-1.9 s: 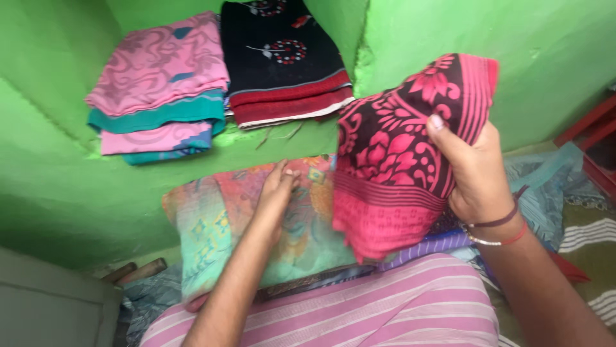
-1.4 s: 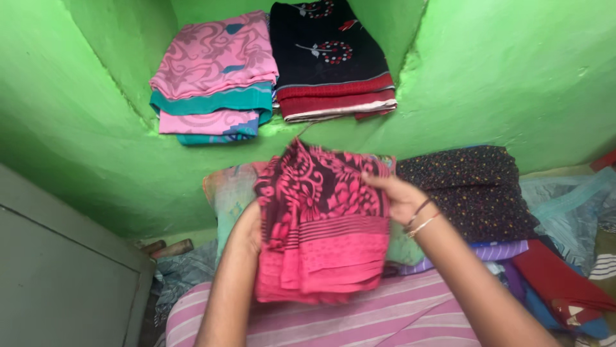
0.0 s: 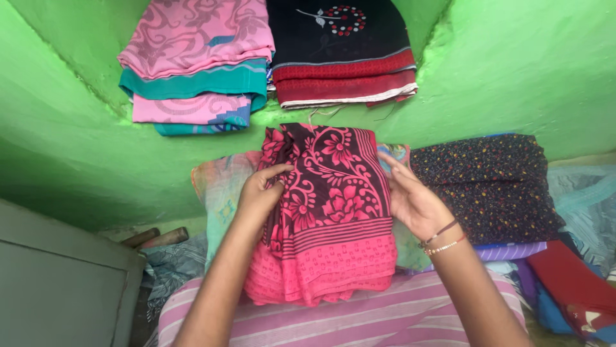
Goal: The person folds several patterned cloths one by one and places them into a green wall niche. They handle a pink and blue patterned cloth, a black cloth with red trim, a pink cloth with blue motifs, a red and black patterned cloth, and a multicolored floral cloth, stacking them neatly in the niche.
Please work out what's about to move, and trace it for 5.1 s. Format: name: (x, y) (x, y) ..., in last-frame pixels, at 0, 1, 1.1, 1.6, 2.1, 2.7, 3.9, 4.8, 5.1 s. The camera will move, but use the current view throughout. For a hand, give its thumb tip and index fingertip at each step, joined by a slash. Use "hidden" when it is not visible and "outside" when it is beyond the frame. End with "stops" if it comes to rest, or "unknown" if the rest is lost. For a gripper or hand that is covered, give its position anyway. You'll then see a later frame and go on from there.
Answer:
pink-red and black patterned cloth: (327, 214) (318, 216) (317, 216) (316, 217) (316, 215) (315, 220) (301, 174) (204, 27) (218, 52)
left hand: (285, 184)/(295, 165) (273, 179)/(280, 165) (270, 179)/(278, 166) (284, 190)/(294, 170) (274, 181)/(284, 164) (270, 184)/(279, 168) (239, 159)/(251, 129) outside (162, 19)/outside
right hand: (394, 170)/(378, 155) (369, 178)/(351, 167) (371, 175)/(351, 165) (352, 186)/(338, 169) (351, 178)/(341, 165) (359, 174)/(339, 163) (357, 141)/(339, 124) (297, 27)/outside (303, 43)/(262, 18)

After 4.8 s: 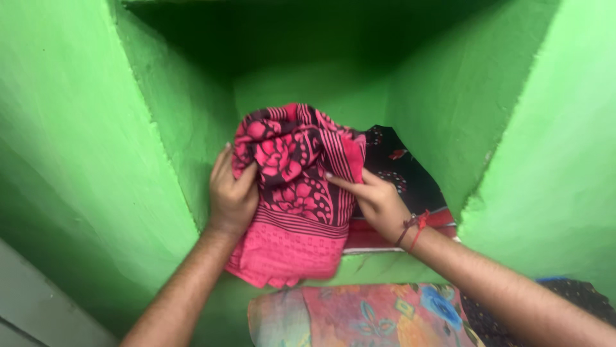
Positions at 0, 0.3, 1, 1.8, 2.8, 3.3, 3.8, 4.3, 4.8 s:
pink-red and black patterned cloth: (294, 193) (293, 201) (286, 190) (285, 188) (279, 183) (278, 183) (277, 198) stops
left hand: (251, 174)/(258, 160) (259, 182)/(266, 167) (247, 179)/(251, 162) (251, 166)/(251, 150) (267, 201)/(259, 185) (264, 199)/(255, 184) (261, 200)/(252, 186) (283, 263)/(276, 235) (315, 318)/(311, 295)
right hand: (360, 193)/(330, 175) (358, 195)/(329, 180) (323, 168)/(310, 159) (337, 152)/(329, 153) (320, 177)/(310, 168) (331, 177)/(330, 163) (362, 213)/(360, 192) (402, 271)/(395, 241) (423, 342)/(414, 313)

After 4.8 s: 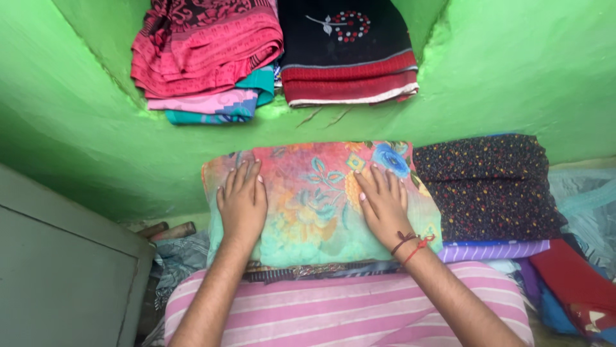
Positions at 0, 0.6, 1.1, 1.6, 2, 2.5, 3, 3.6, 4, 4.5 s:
multicolored floral cloth: (318, 204) (318, 204) (318, 204) (322, 199) (325, 199) (323, 201) (321, 200) (325, 195) (335, 192) (321, 192)
left hand: (261, 181)/(258, 162) (298, 179)/(280, 157) (327, 204)/(327, 182) (384, 241)/(398, 202) (384, 203)/(378, 183) (392, 226)/(389, 197) (367, 248)/(379, 210) (329, 244)/(325, 201) (314, 225)/(323, 178) (248, 228)/(263, 188)
right hand: (362, 196)/(357, 173) (372, 205)/(368, 180) (428, 222)/(425, 206) (448, 222)/(434, 214) (448, 224)/(434, 214) (399, 217)/(388, 211) (395, 215)/(386, 207) (402, 197)/(406, 187) (408, 183)/(414, 169) (398, 208)/(401, 197)

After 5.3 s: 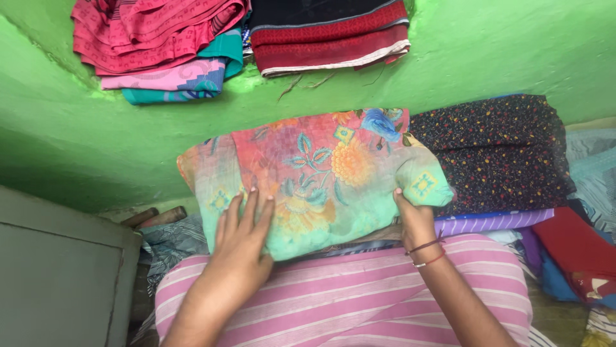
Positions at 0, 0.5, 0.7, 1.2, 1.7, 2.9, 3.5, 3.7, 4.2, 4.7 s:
multicolored floral cloth: (310, 183) (312, 185) (312, 188) (313, 191) (326, 207) (332, 210) (341, 210) (320, 206) (308, 209) (308, 208)
left hand: (265, 252)/(273, 193) (318, 138)/(315, 116) (318, 131)/(312, 124) (304, 138)/(289, 136) (285, 177)/(294, 160) (331, 154)/(348, 142) (315, 166)/(338, 146) (272, 181)/(291, 152) (260, 175)/(265, 153) (262, 201)/(257, 166)
right hand: (396, 192)/(400, 181) (398, 196)/(399, 190) (398, 198)/(400, 187) (398, 198)/(403, 188) (407, 180)/(415, 169) (407, 188)/(403, 177) (395, 172)/(400, 150) (370, 164)/(368, 139) (392, 166)/(378, 157) (372, 192)/(351, 187)

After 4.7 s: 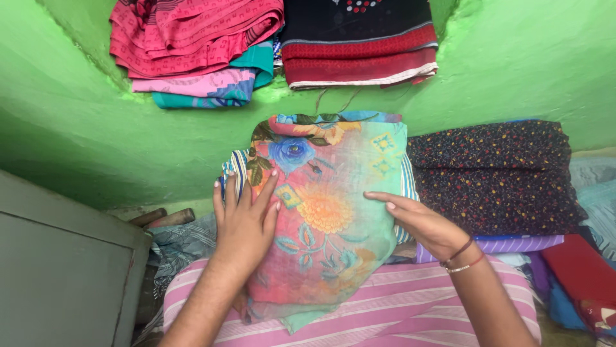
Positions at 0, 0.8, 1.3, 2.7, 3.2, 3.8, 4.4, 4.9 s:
multicolored floral cloth: (322, 217) (323, 216) (321, 216) (322, 210) (315, 197) (319, 201) outside (309, 30)
left hand: (277, 206)/(276, 171) (286, 211)/(301, 194) (293, 213)/(307, 194) (300, 184)/(309, 162) (267, 179)/(288, 146) (246, 169)/(284, 130) outside (243, 12)/outside
right hand: (388, 205)/(366, 198) (381, 192)/(360, 187) (375, 193)/(357, 192) (358, 181)/(344, 172) (376, 166)/(360, 153) (401, 150)/(379, 135) outside (376, 16)/outside

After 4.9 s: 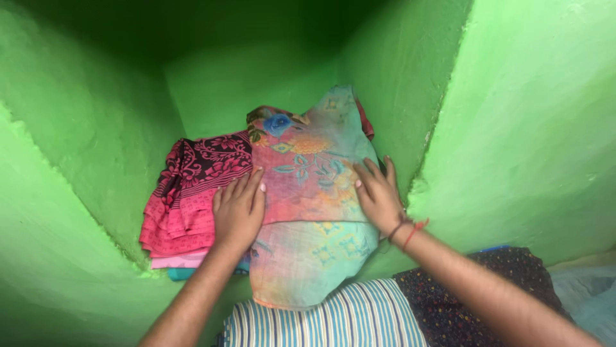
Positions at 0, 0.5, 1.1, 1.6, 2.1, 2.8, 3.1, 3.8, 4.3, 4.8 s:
multicolored floral cloth: (310, 198) (319, 192) (330, 168) (325, 176) (337, 174) (331, 178) (332, 172) (338, 176) (335, 175) (334, 165)
left hand: (261, 191)/(259, 170) (251, 189)/(250, 182) (252, 191)/(249, 185) (253, 191)/(248, 184) (253, 191)/(248, 184) (254, 192)/(249, 186) (253, 192)/(247, 183) (302, 244)/(305, 222) (321, 260)/(325, 242) (328, 246)/(324, 219)
right hand: (357, 182)/(352, 164) (321, 220)/(318, 187) (341, 180)/(336, 152) (289, 213)/(281, 192) (304, 185)/(294, 162) (345, 238)/(334, 211) (356, 223)/(335, 203) (395, 254)/(385, 235) (392, 244)/(382, 230) (376, 229)/(372, 211)

